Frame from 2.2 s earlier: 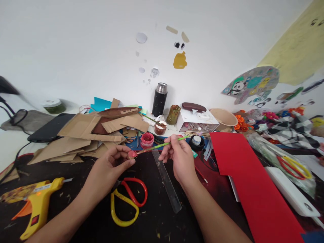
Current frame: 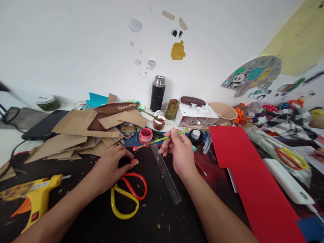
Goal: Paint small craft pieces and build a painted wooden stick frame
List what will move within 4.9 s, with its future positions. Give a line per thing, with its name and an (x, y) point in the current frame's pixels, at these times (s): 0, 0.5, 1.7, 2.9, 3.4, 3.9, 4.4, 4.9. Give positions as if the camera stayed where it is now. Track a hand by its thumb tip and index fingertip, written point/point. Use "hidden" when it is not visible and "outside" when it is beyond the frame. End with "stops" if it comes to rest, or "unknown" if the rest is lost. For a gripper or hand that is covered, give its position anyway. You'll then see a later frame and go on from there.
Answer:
small red painted disc: (135, 162) (134, 160) (129, 152) stops
left hand: (135, 162)/(132, 162) (137, 159)/(130, 159) (128, 153)/(126, 152) stops

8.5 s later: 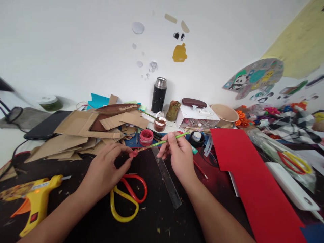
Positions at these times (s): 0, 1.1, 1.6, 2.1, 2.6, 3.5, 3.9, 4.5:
green-handled paintbrush: (161, 142) (165, 141) (163, 142) (159, 145) (160, 144) (160, 144) (162, 143) (173, 134)
left hand: (131, 156)/(131, 154) (139, 162)/(132, 155) (134, 160)/(132, 160) (135, 159)/(134, 157) (135, 159)/(133, 157) (135, 158)/(133, 157) (134, 159)/(133, 157) (136, 162)/(138, 156)
right hand: (169, 130)/(164, 140) (173, 128)/(167, 138) (170, 129)/(164, 139) (163, 132)/(159, 143) (164, 132)/(160, 142) (163, 132)/(160, 143) (167, 131)/(163, 141) (183, 125)/(175, 133)

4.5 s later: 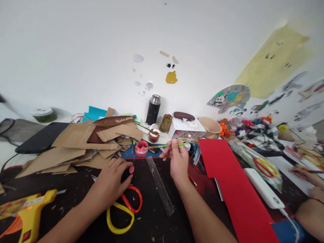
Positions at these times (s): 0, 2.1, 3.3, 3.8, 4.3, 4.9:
green-handled paintbrush: (166, 145) (159, 143) (180, 134) (182, 134) (183, 133) (182, 131)
small jar of pinkish-red paint: (142, 148) hidden (164, 141) (168, 137) stops
right hand: (175, 137)/(168, 144) (168, 148)/(162, 154) (167, 157)/(159, 161) (162, 162)/(155, 164) (156, 165)/(152, 168) (157, 166)/(152, 169)

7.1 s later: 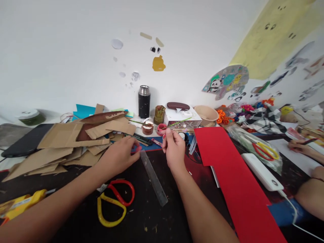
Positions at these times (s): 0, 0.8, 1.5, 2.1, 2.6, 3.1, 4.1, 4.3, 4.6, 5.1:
small red painted disc: (138, 148) (170, 115) (171, 114) hidden hidden (172, 117) stops
left hand: (137, 152)/(137, 150) (171, 118)/(171, 116) (172, 116)/(171, 115) (172, 117)/(172, 113) (175, 115)/(175, 117) (144, 137)/(131, 151) (106, 165)/(106, 164) (108, 167)/(110, 165) (107, 169)/(111, 168) (104, 166)/(106, 172)
right hand: (167, 127)/(160, 134) (174, 127)/(168, 130) (167, 129)/(161, 132) (162, 131)/(157, 134) (160, 132)/(155, 136) (157, 134)/(153, 138) (142, 144)/(139, 148) (141, 145)/(138, 148) (139, 146)/(137, 150) (137, 148)/(135, 152)

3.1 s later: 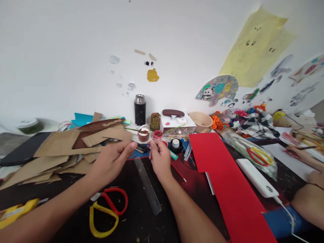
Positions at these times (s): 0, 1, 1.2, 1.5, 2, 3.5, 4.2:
left hand: (136, 144)/(124, 158) (100, 172)/(100, 171) (101, 174)/(104, 173) (101, 176)/(105, 176) (98, 173)/(99, 179) (82, 169)/(84, 173) (114, 187)/(114, 188)
right hand: (151, 140)/(147, 145) (137, 150)/(133, 154) (135, 152)/(133, 155) (134, 153)/(132, 157) (132, 155)/(130, 159) (134, 153)/(132, 157) (132, 155)/(131, 160)

